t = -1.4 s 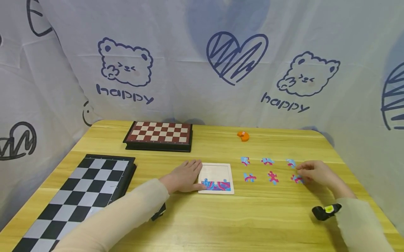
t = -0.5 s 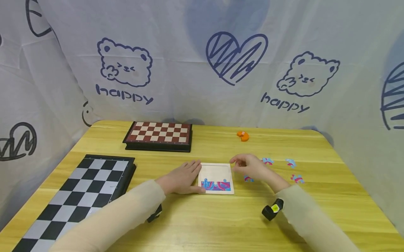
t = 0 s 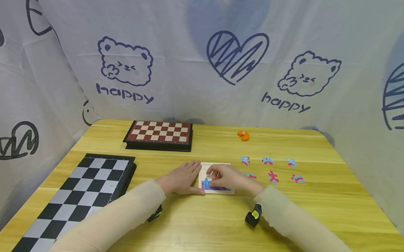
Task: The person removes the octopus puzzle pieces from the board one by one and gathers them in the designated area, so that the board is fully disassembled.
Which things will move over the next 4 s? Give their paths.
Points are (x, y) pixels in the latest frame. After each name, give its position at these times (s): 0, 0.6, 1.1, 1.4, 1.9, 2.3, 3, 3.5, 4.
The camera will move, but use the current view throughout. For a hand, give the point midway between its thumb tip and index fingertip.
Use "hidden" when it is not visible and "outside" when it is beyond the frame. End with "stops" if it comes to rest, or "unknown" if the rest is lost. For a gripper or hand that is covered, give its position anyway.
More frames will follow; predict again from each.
blue and purple corner puzzle piece: (206, 185) (205, 185) (206, 184) (206, 184) (206, 183) (210, 181) (243, 189) (254, 201) (255, 203)
right hand: (207, 177) (205, 179) (205, 179) (205, 179) (205, 176) (210, 173) (240, 181) (249, 191) (250, 193)

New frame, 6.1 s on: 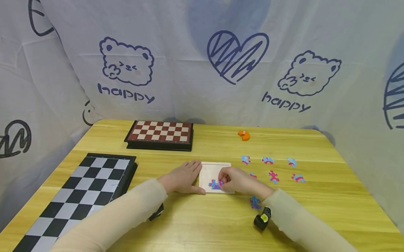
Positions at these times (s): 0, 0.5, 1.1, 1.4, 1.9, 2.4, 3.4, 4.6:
blue and magenta edge puzzle piece: (216, 185) (216, 184) (219, 183) (228, 181) (261, 187) (282, 205) (284, 206) hidden
right hand: (218, 181) (218, 178) (221, 177) (231, 175) (260, 180) (278, 195) (274, 188) (226, 178)

